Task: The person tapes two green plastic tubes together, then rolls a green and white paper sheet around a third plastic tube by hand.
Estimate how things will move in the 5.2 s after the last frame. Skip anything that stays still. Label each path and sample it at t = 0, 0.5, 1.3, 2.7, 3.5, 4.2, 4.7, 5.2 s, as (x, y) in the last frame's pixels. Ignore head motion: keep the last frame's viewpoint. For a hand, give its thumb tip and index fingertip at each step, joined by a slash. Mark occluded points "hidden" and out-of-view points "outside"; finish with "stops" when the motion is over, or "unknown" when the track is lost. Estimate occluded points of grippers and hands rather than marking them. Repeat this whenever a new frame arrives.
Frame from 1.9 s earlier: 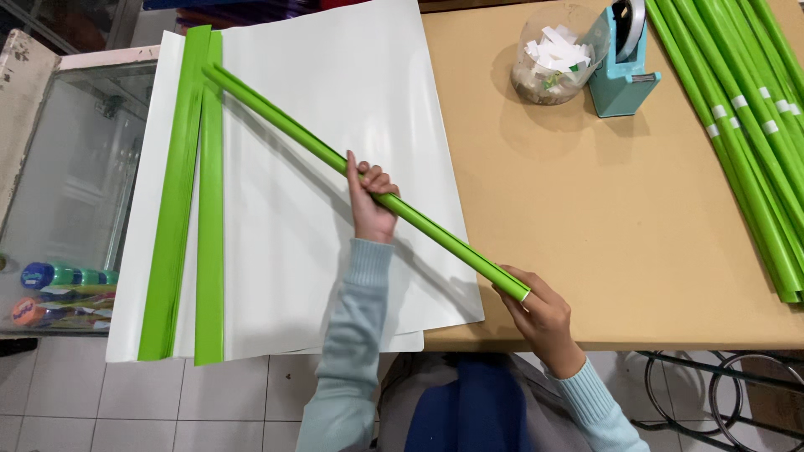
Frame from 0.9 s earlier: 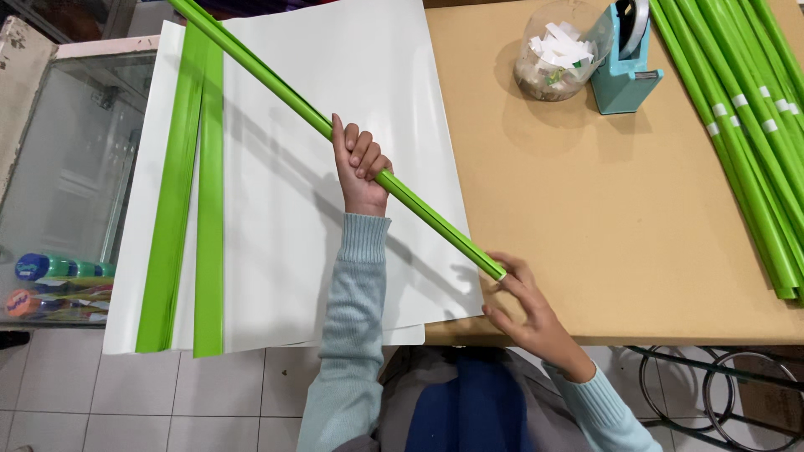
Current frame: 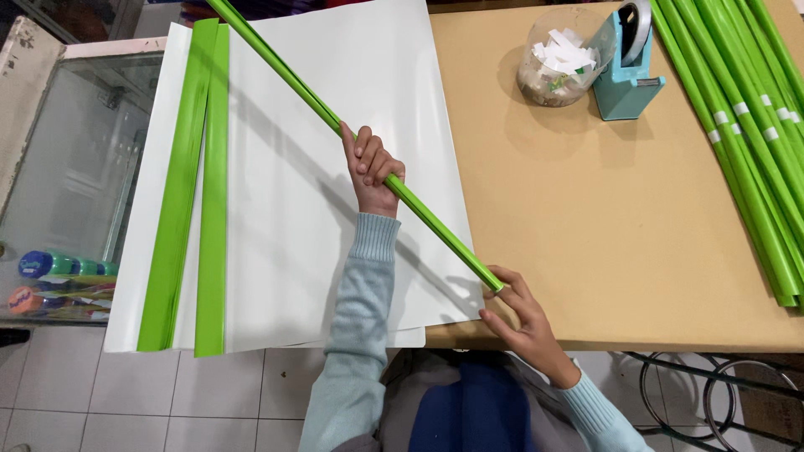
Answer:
left hand: (340, 128)/(359, 156) (348, 125)/(363, 152) (339, 133)/(362, 162) (344, 137)/(367, 160) (342, 137)/(367, 158) (356, 131)/(367, 129) (342, 138)/(360, 136) (336, 140)/(358, 151)
right hand: (484, 312)/(484, 301) (491, 302)/(495, 288) (502, 318)/(489, 293) (512, 321)/(497, 287) (517, 301)/(501, 289) (521, 304)/(509, 282) (507, 323)/(494, 291) (508, 326)/(499, 288)

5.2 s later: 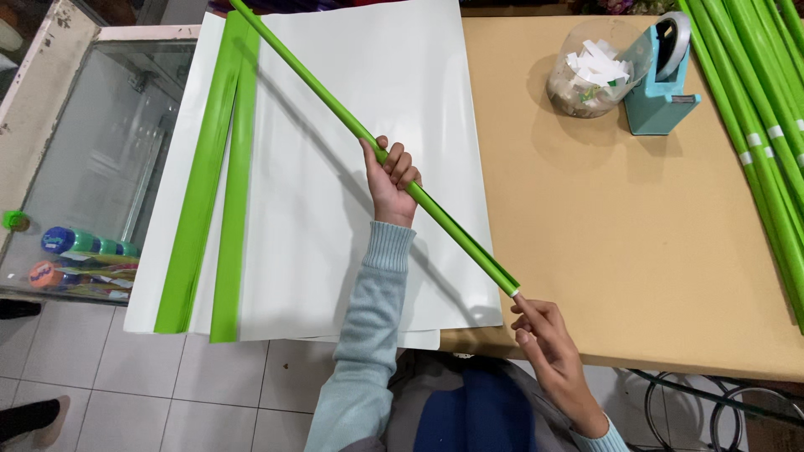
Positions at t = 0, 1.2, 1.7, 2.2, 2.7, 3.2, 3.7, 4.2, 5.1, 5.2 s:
rolled green paper tube: (381, 154) (448, 177) (512, 121) (434, 163) (397, 137) (390, 164) (383, 152) (389, 152) (391, 148) (395, 152)
left hand: (362, 136)/(383, 149) (438, 168)/(444, 188) (441, 161)/(441, 140) (387, 131)/(394, 123) (411, 159)/(429, 154) (369, 154)/(379, 146) (373, 151)/(383, 144) (378, 149)/(392, 145) (390, 154)/(405, 158) (394, 154)/(410, 160)
right hand: (524, 333)/(516, 295) (466, 115)/(447, 105) (512, 125)/(514, 123) (533, 238)/(538, 232) (520, 264)/(513, 246) (521, 305)/(528, 272) (547, 318)/(523, 286) (518, 337)/(522, 289) (549, 323)/(528, 300) (537, 323)/(530, 300)

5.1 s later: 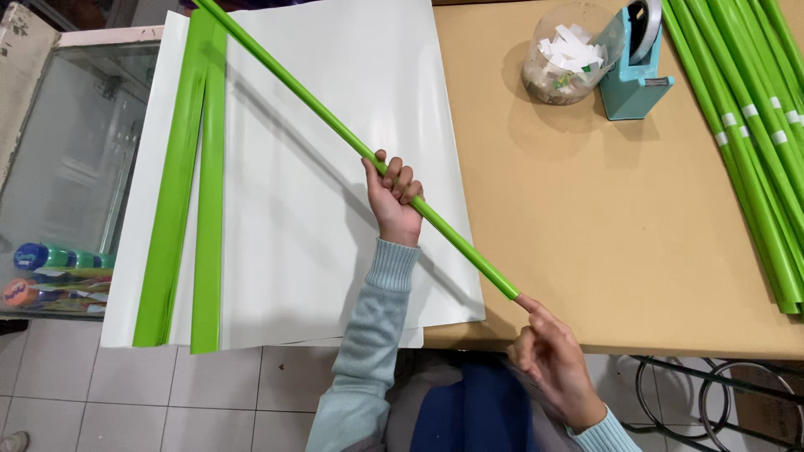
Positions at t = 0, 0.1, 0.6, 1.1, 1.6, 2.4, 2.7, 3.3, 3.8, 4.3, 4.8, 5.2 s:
rolled green paper tube: (364, 151) (370, 154) (379, 154) (387, 155) (386, 171) (417, 195) (426, 187) (424, 180) (413, 170) (417, 174) (413, 145) (445, 178)
small white paper strip: hidden hidden hidden hidden hidden hidden hidden hidden hidden (560, 63) (523, 153) (490, 178)
left hand: (365, 156)/(381, 160) (369, 156)/(387, 161) (388, 163)/(405, 169) (406, 168)/(425, 187) (372, 159)/(388, 159) (398, 177)/(410, 179) (410, 174)/(423, 177) (412, 171)/(426, 176) (410, 170)/(424, 175) (411, 171)/(425, 175) (408, 131)/(422, 141) (434, 190)/(441, 206)
right hand: (531, 319)/(510, 297) (521, 320)/(513, 297) (536, 289)/(535, 302) (514, 312)/(514, 293) (516, 319)/(524, 325) (577, 102)/(580, 59) (589, 84)/(585, 88) (573, 55)/(576, 49) (570, 105)/(569, 94) (552, 64)/(559, 56) (511, 150)/(523, 143) (488, 189)/(500, 177)

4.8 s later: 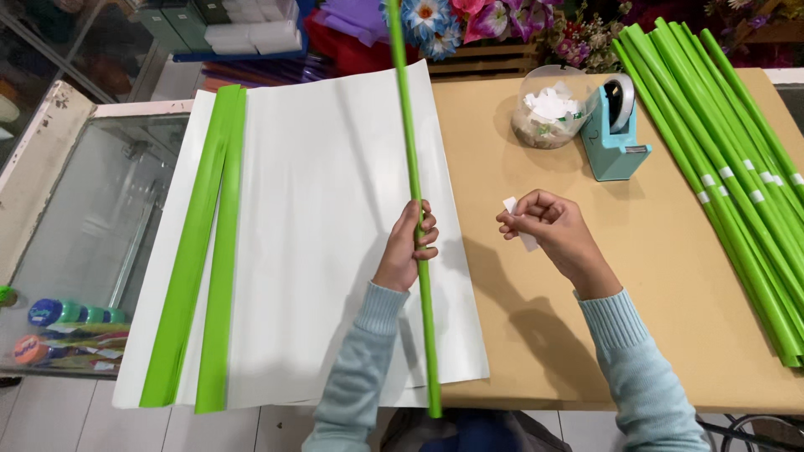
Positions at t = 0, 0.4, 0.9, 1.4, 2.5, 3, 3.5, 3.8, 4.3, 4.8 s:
rolled green paper tube: (417, 213) (447, 243) (451, 265) (459, 258) (467, 263) (476, 262) (481, 264) (478, 259) (486, 265) (477, 254)
small white paper strip: (519, 222) (489, 244) (472, 265) (476, 253) (470, 266) (476, 259) (481, 264) (478, 258) (486, 265) (477, 253)
left hand: (412, 201)/(426, 210) (437, 254)/(445, 269) (444, 276)/(450, 292) (447, 282)/(454, 297) (450, 285)/(455, 303) (458, 282)/(465, 262) (463, 282)/(473, 272) (467, 275)/(472, 269) (470, 278)/(481, 273) (469, 257)/(472, 276)
right hand: (507, 219)/(518, 213) (488, 254)/(499, 244) (476, 270)/(484, 270) (478, 254)/(482, 252) (470, 269)/(478, 254) (478, 263)/(478, 253) (480, 262)/(480, 254) (481, 257)/(481, 251) (489, 263)/(484, 258) (484, 257)/(482, 251)

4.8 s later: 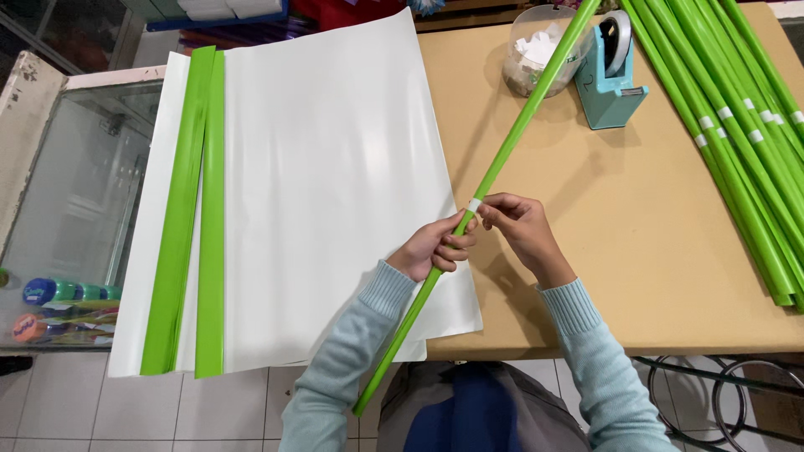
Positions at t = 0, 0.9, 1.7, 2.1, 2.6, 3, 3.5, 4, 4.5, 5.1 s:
rolled green paper tube: (474, 206) (486, 217) (459, 202) (475, 189) (474, 209) (475, 215) stops
small white paper strip: (474, 206) (486, 217) (471, 208) (490, 206) (483, 222) (490, 219) (484, 228) (481, 229) (482, 220) (476, 217)
left hand: (466, 209)/(469, 228) (474, 223)/(484, 219) (448, 207)/(450, 211) (449, 211)/(452, 229) (434, 235)/(434, 234) (430, 238)/(438, 233) (442, 239)/(446, 234) (444, 241)/(473, 222) (455, 243)/(470, 223) (463, 239)/(462, 219)
right hand: (481, 210)/(479, 204) (481, 207)/(478, 190) (488, 214)/(495, 195) (496, 217)/(501, 209) (488, 227)/(488, 228) (492, 220)/(494, 223) (483, 220)/(486, 223) (480, 223)/(484, 228) (483, 223)/(484, 214) (477, 219)/(477, 212)

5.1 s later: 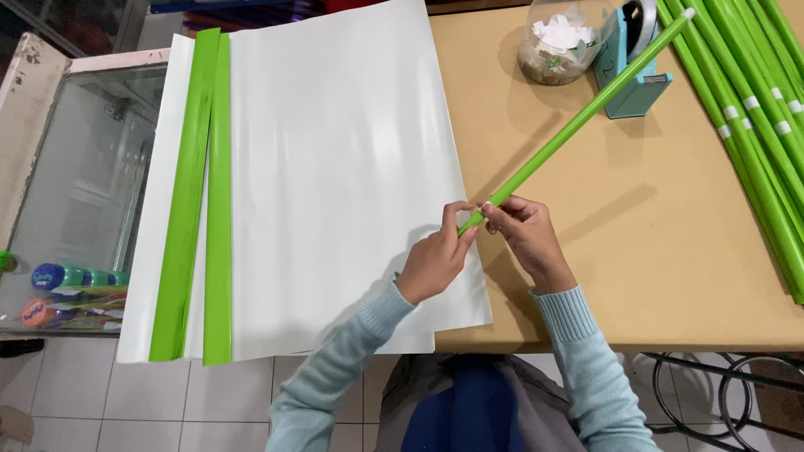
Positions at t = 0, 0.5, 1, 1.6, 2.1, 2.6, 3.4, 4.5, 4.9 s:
rolled green paper tube: (485, 210) (485, 206) (479, 213) (477, 217) (465, 209) (454, 204) (457, 204) (473, 206) (475, 206)
small white paper strip: (485, 208) (485, 206) (479, 213) (477, 217) (463, 210) (453, 205) (457, 204) (473, 206) (475, 206)
left hand: (472, 230)/(471, 210) (475, 221)/(472, 212) (468, 218)/(470, 223) (469, 216)/(466, 229) (457, 216)/(454, 219) (447, 208)/(449, 216) (452, 207)/(452, 216) (468, 218)/(463, 218) (470, 218)/(466, 218)
right hand: (486, 210)/(487, 203) (484, 207)/(483, 203) (484, 217)/(484, 212) (480, 221)/(477, 217) (574, 146)/(567, 150) (642, 71)/(643, 82) (645, 94)/(651, 103) (481, 214)/(506, 178) (477, 213)/(509, 182)

